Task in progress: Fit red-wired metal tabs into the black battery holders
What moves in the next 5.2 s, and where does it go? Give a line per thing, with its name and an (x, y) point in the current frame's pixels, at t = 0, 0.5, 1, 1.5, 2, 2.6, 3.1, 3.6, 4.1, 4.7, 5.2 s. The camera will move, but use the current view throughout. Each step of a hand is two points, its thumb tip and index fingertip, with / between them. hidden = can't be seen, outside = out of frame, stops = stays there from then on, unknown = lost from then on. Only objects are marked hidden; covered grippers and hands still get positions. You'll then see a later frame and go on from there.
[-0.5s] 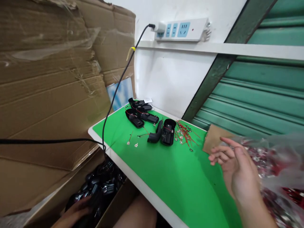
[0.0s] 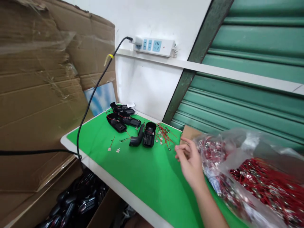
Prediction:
black battery holder: (149, 134) (149, 134) (149, 138) (189, 136) (179, 144) (182, 146) stops
red-wired metal tab: (182, 145) (162, 148) (178, 148) (187, 148) (196, 147) (191, 145) (185, 148) stops
right hand: (176, 145)/(179, 140) (161, 151)/(160, 146) (175, 146)/(176, 138) (195, 141)/(193, 140) (189, 143)/(193, 142) (190, 145)/(186, 142) (186, 148)/(193, 136) (188, 149)/(195, 138) (188, 149)/(196, 138) (188, 149)/(196, 140) (188, 149)/(193, 142)

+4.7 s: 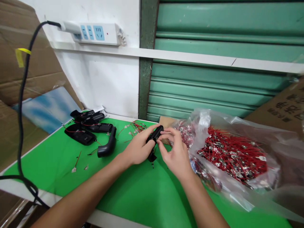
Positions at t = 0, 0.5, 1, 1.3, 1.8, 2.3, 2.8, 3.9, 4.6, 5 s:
right hand: (160, 141)/(163, 131) (160, 141)/(161, 133) (160, 142)/(162, 133) (161, 141)/(162, 133) (160, 141)/(163, 135) (161, 142)/(162, 135) (161, 141)/(162, 136) (161, 143)/(161, 137) (160, 142)/(163, 138) (160, 142)/(159, 142)

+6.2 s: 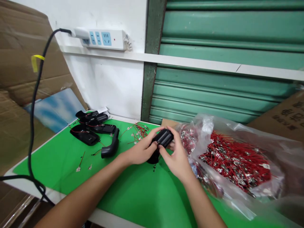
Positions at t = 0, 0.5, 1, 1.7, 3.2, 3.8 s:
left hand: (159, 142)/(165, 128) (158, 143)/(165, 130) (158, 143)/(163, 128) (158, 145)/(161, 130) (159, 143)/(164, 138) (158, 143)/(165, 139)
right hand: (160, 145)/(166, 127) (159, 145)/(165, 129) (163, 143)/(162, 139) (161, 144)/(158, 146) (158, 144)/(166, 129) (159, 145)/(165, 127)

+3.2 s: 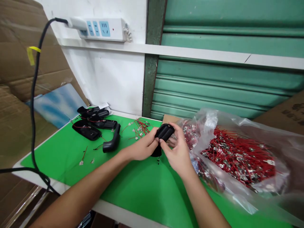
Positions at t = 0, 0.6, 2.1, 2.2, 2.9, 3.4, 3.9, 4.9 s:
black battery holder: (162, 137) (161, 138) (109, 150) (121, 122) (151, 138) (152, 141) stops
red-wired metal tab: hidden hidden hidden hidden (164, 125) (159, 135) (160, 136) (158, 142)
left hand: (160, 138)/(166, 133) (160, 138)/(166, 134) (105, 140)/(119, 132) (116, 112)/(131, 110) (148, 133)/(157, 129) (151, 129)/(160, 135) (151, 128)/(159, 135) (154, 137)/(156, 130)
right hand: (160, 140)/(168, 124) (161, 140)/(167, 123) (133, 133)/(133, 134) (131, 132)/(131, 131) (163, 127)/(164, 122) (154, 138)/(155, 136) (157, 138)/(155, 138) (159, 137)/(162, 125)

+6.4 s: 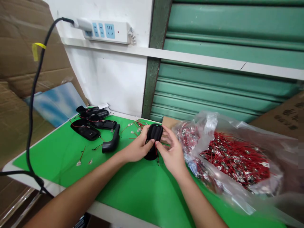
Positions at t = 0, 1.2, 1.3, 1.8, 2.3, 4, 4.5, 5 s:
black battery holder: (113, 141) (113, 141) (113, 141) (113, 141) (113, 141) (113, 141) (113, 141) (122, 135)
red-wired metal tab: hidden hidden hidden hidden hidden (167, 135) (155, 139) (145, 143)
right hand: (156, 141)/(161, 126) (157, 141)/(161, 127) (157, 140)/(161, 126) (158, 137)/(160, 126) (159, 138)/(160, 126) (168, 135)/(162, 135) (159, 138)/(153, 142) (147, 143)/(143, 144)

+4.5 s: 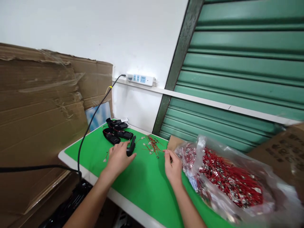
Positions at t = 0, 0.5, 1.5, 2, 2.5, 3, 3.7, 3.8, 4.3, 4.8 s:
black battery holder: (131, 146) (140, 144) (167, 154) (164, 143) (162, 158) (163, 156) stops
red-wired metal tab: (163, 151) (156, 153) (178, 163) (177, 156) (176, 150) (173, 151) (166, 152) stops
left hand: (133, 152)/(130, 142) (143, 150)/(141, 144) (168, 151)/(165, 153) (165, 147)/(164, 144) (167, 156)/(166, 156) (162, 155)/(167, 151) (161, 153)/(165, 141) (161, 153)/(165, 140) (162, 154)/(169, 147) (162, 153)/(168, 147)
right hand: (167, 150)/(161, 153) (158, 152)/(154, 153) (183, 145)/(171, 152) (169, 148)/(167, 149) (171, 149)/(174, 144) (170, 150)/(171, 151) (166, 154)/(164, 150) (166, 154)/(166, 148) (167, 155)/(166, 151) (167, 154)/(166, 154)

